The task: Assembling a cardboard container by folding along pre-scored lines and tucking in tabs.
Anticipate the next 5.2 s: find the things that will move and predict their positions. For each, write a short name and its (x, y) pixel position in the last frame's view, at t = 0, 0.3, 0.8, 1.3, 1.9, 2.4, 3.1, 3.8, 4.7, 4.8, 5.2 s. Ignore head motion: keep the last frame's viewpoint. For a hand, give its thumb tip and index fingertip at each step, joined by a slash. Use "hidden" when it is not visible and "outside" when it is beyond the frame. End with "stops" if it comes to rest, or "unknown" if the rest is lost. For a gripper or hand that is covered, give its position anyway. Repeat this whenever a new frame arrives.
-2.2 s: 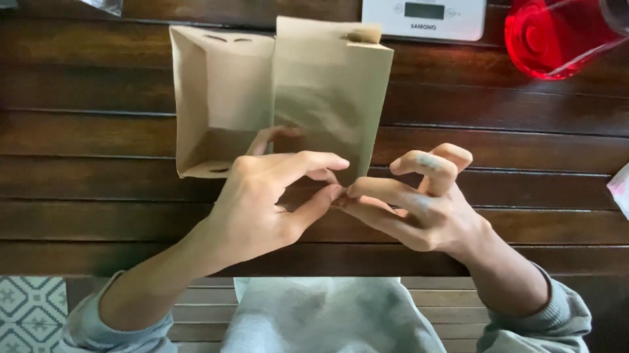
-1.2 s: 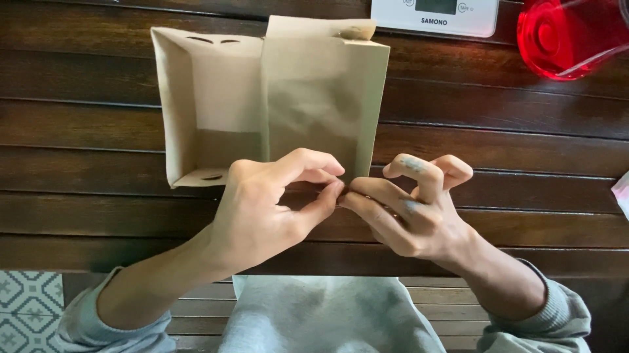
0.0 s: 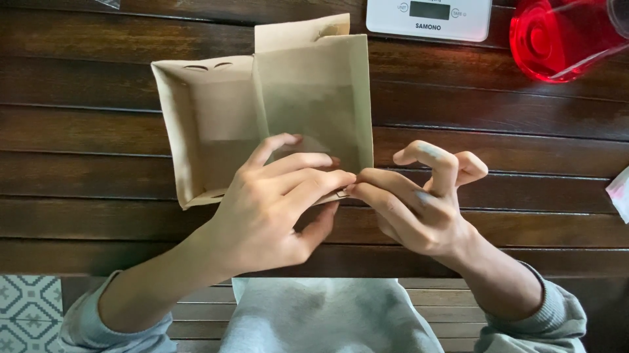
brown cardboard clamshell box: (263, 120) (260, 120) (261, 116) (263, 120) (259, 121) (268, 128) (290, 190) (315, 198) (310, 227) stops
left hand: (335, 193)/(349, 182) (327, 187)/(348, 180) (333, 185)/(331, 190) (327, 191)/(334, 188) (331, 195)/(338, 187) (324, 249)/(342, 213) (297, 153)/(307, 112) (343, 116)/(336, 132) (393, 148)/(363, 172) (396, 150)/(357, 173) (385, 153)/(358, 178)
right hand: (383, 187)/(357, 183) (364, 184)/(355, 185) (392, 169)/(359, 180) (341, 186)/(354, 182) (383, 173)/(350, 189) (369, 181)/(361, 190) (381, 208)/(378, 228) (382, 178)/(403, 149) (407, 184)/(397, 178) (398, 180)/(395, 182) (399, 179)/(389, 179)

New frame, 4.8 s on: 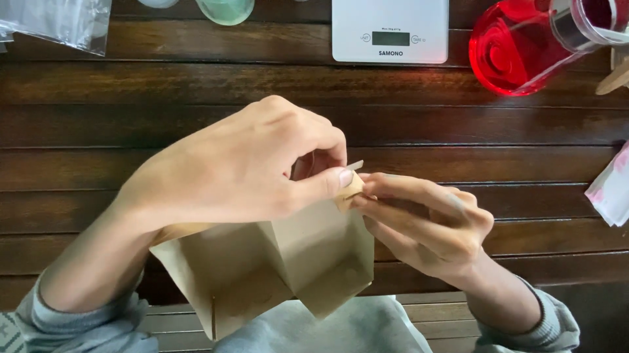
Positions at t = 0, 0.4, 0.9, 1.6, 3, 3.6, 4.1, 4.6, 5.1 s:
left hand: (353, 173)/(321, 196) (344, 177)/(324, 201) (341, 177)/(319, 189) (343, 175)/(323, 185) (339, 169)/(316, 186) (332, 162)/(308, 180) (332, 164)/(306, 177) (330, 161)/(316, 185) (327, 160)/(301, 173)
right hand: (363, 201)/(358, 203) (363, 200)/(353, 201) (362, 204)/(357, 200) (361, 203)/(357, 200) (358, 184)/(344, 180) (355, 181)/(342, 177) (355, 181)/(345, 179) (357, 174)/(344, 174) (354, 171)/(345, 172)

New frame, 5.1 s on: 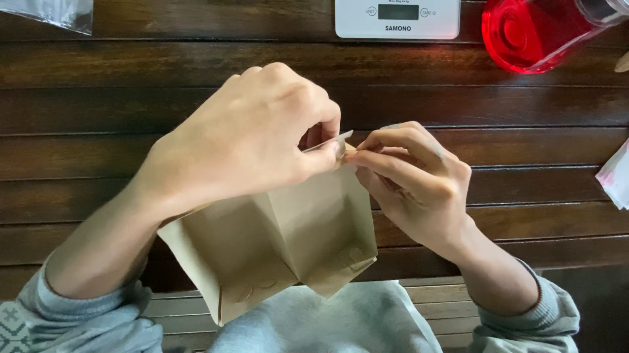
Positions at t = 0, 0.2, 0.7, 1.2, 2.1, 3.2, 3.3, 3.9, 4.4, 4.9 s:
brown cardboard clamshell box: (278, 227) (279, 228) (284, 229) (284, 228) (270, 232) (281, 138) (285, 140) (282, 139) (284, 139) (287, 132)
left hand: (331, 144)/(304, 158) (329, 144)/(305, 153) (335, 143)/(309, 152) (337, 143)/(316, 150) (345, 142)/(324, 129) (158, 195)/(199, 198) (160, 179)/(215, 175) (333, 222)/(334, 194) (342, 207)/(343, 166) (344, 197)/(351, 167)
right hand: (359, 155)/(350, 156) (356, 156)/(349, 155) (353, 160)/(351, 156) (357, 157)/(349, 155) (354, 159)/(349, 159) (393, 217)/(353, 200) (378, 229)/(349, 207) (366, 222)/(347, 189) (363, 212)/(357, 188) (365, 207)/(363, 186)

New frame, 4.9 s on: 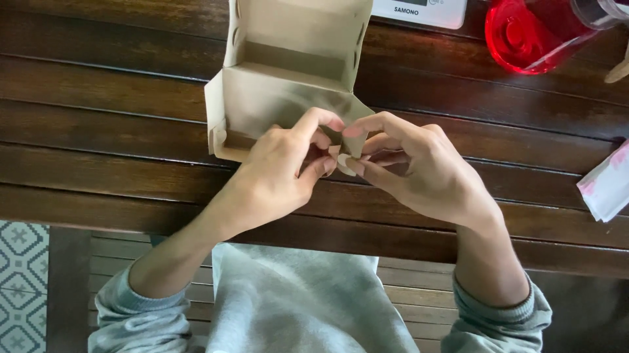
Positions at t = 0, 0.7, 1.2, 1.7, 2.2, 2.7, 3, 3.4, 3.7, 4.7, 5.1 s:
brown cardboard clamshell box: (286, 85) (286, 79) (289, 77) (292, 77) (294, 77) (293, 76) (293, 77) (295, 76) (290, 74) (294, 74) (291, 71)
left hand: (332, 161)/(342, 131) (329, 155)/(340, 125) (331, 150)/(343, 122) (337, 152)/(341, 119) (342, 155)/(340, 104) (342, 152)/(340, 107) (343, 152)/(340, 107) (349, 152)/(342, 105) (341, 147)/(338, 104) stops
right hand: (350, 168)/(350, 146) (355, 157)/(363, 82) (358, 152)/(362, 83) (355, 156)/(362, 91) (353, 154)/(362, 90) (366, 160)/(369, 83) (359, 159)/(364, 89) (356, 159)/(366, 83) (371, 164)/(387, 71) (360, 156)/(391, 117) (356, 159)/(385, 128)

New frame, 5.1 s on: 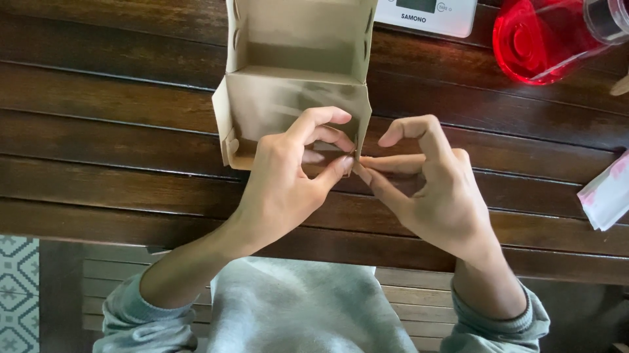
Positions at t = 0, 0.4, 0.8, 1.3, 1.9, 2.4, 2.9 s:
brown cardboard clamshell box: (295, 83) (283, 76) (291, 100) (330, 114) (330, 114) (341, 112) (349, 107)
left hand: (351, 161)/(349, 119) (333, 150)/(337, 111) (317, 189)/(335, 156) (292, 203)/(292, 188) (284, 199)/(294, 181) (282, 184)/(286, 172) (279, 186)/(287, 172)
right hand: (361, 174)/(392, 145) (367, 175)/(382, 153) (341, 186)/(365, 106) (325, 180)/(341, 181) (311, 188)/(336, 181) (321, 179)/(347, 183) (325, 182)/(352, 183)

